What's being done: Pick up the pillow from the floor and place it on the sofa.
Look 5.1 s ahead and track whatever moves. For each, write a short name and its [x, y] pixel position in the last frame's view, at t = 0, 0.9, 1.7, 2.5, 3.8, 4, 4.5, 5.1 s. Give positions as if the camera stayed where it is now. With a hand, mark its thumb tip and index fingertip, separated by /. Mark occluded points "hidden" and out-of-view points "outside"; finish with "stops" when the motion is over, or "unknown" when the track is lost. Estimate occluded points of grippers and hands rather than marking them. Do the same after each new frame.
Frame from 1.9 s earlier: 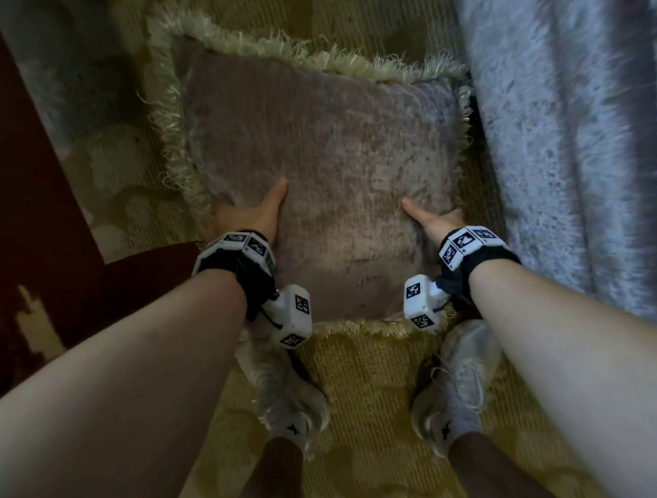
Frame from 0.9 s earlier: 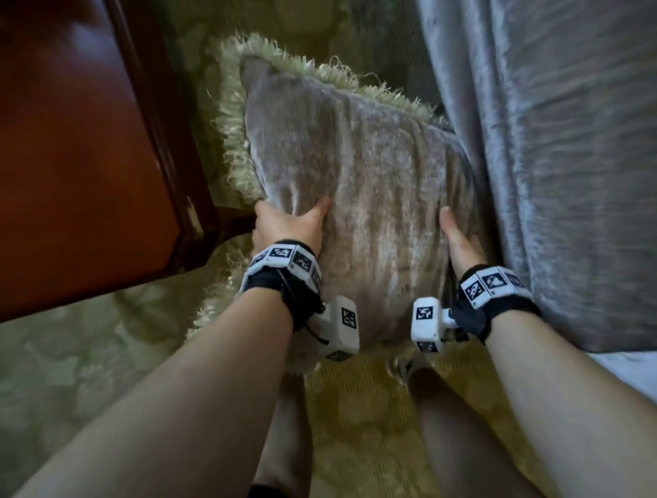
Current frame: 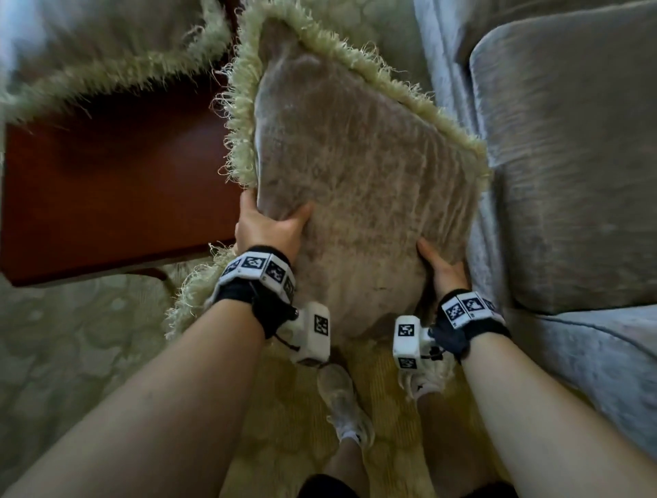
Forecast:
brown velvet fringed pillow: [349, 200] hidden hidden hidden hidden hidden hidden outside

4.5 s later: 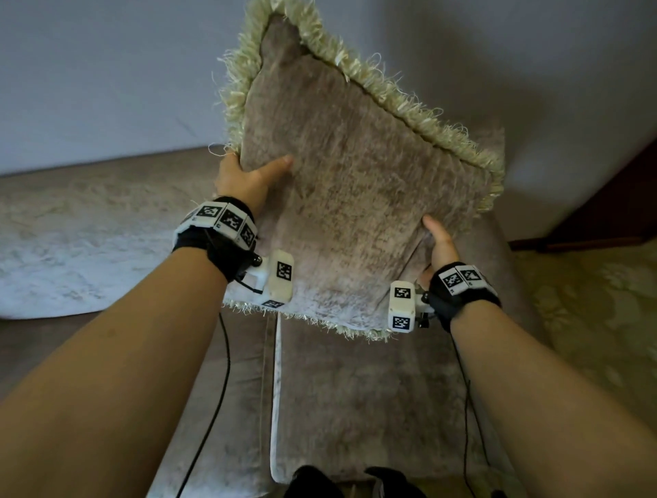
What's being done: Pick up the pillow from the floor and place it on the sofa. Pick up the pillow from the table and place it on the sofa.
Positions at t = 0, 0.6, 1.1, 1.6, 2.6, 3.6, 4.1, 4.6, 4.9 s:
brown velvet fringed pillow: [349, 195] [365, 240] [367, 249] [361, 251] [344, 328] hidden hidden hidden hidden
left hand: [294, 154]/[259, 154] [335, 206]/[301, 201] [344, 218]/[314, 214] [343, 239]/[308, 226] [245, 116]/[209, 98] unknown
right hand: [416, 212]/[422, 238] [422, 266]/[412, 296] [413, 276]/[408, 301] [404, 259]/[413, 287] [390, 124]/[388, 149] unknown

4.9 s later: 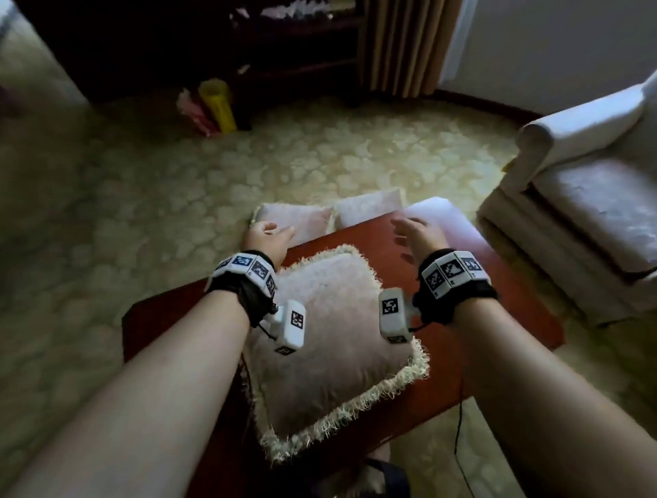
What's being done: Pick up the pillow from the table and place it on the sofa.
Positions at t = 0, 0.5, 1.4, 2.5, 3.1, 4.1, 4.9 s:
taupe velvet fringed pillow: [328, 344] [328, 344] [317, 344] [415, 235] outside hidden hidden
left hand: [293, 225]/[279, 225] [267, 295]/[244, 301] [284, 317]/[242, 333] [378, 197]/[333, 187] outside unknown
right hand: [389, 220]/[387, 225] [347, 268]/[364, 268] [341, 297]/[375, 296] [492, 250]/[513, 269] outside unknown

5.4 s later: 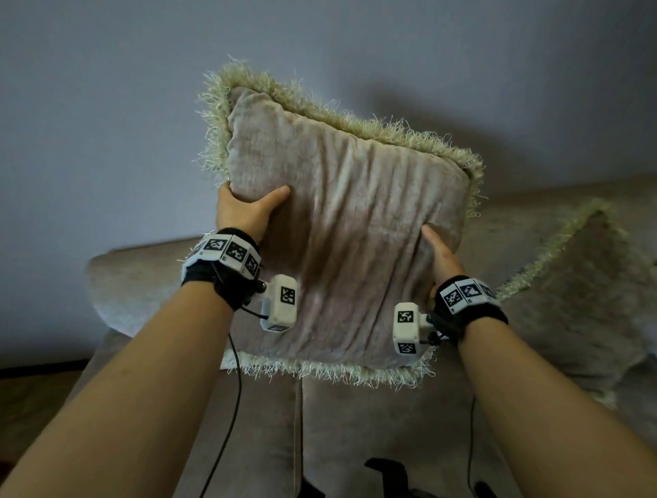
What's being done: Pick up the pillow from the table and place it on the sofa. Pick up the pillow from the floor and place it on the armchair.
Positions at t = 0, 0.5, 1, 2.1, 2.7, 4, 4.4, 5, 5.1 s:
taupe velvet fringed pillow: [339, 236] [377, 255] [387, 286] [395, 323] [395, 323] hidden hidden hidden hidden
left hand: [290, 181]/[242, 181] [348, 203]/[307, 197] [373, 247]/[346, 244] [386, 289]/[366, 277] [411, 203]/[392, 197] unknown
right hand: [424, 223]/[433, 251] [444, 271]/[449, 306] [438, 310]/[434, 344] [421, 306]/[428, 323] [463, 212]/[460, 215] outside unknown

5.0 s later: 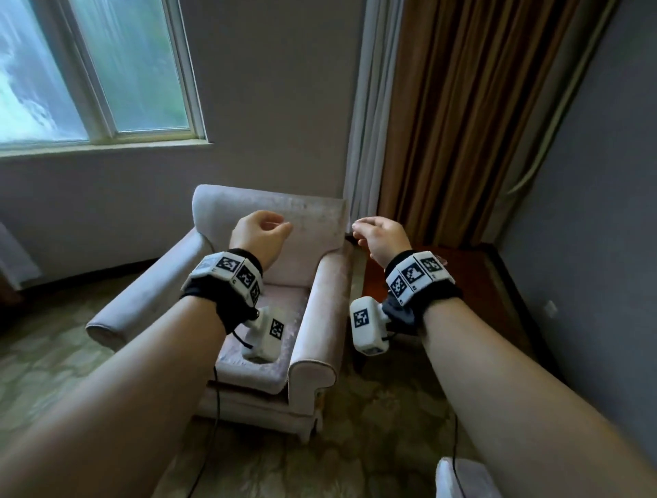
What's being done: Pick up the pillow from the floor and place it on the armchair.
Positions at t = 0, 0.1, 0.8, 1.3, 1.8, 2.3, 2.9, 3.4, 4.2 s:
left hand: [289, 222]/[285, 220] [260, 212]/[257, 209] outside outside outside outside outside outside outside
right hand: [355, 225]/[352, 228] [322, 213]/[321, 216] [17, 215]/[14, 215] outside outside outside outside outside outside

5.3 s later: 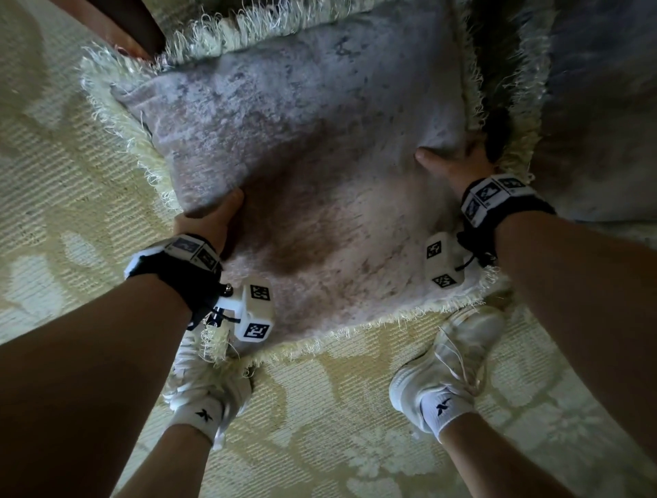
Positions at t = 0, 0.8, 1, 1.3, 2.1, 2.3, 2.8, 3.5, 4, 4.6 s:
mottled grey fringed pillow: [313, 175] [313, 187] [304, 252] hidden hidden hidden hidden hidden hidden hidden
right hand: [408, 148]/[467, 141] [504, 146]/[541, 157] outside unknown

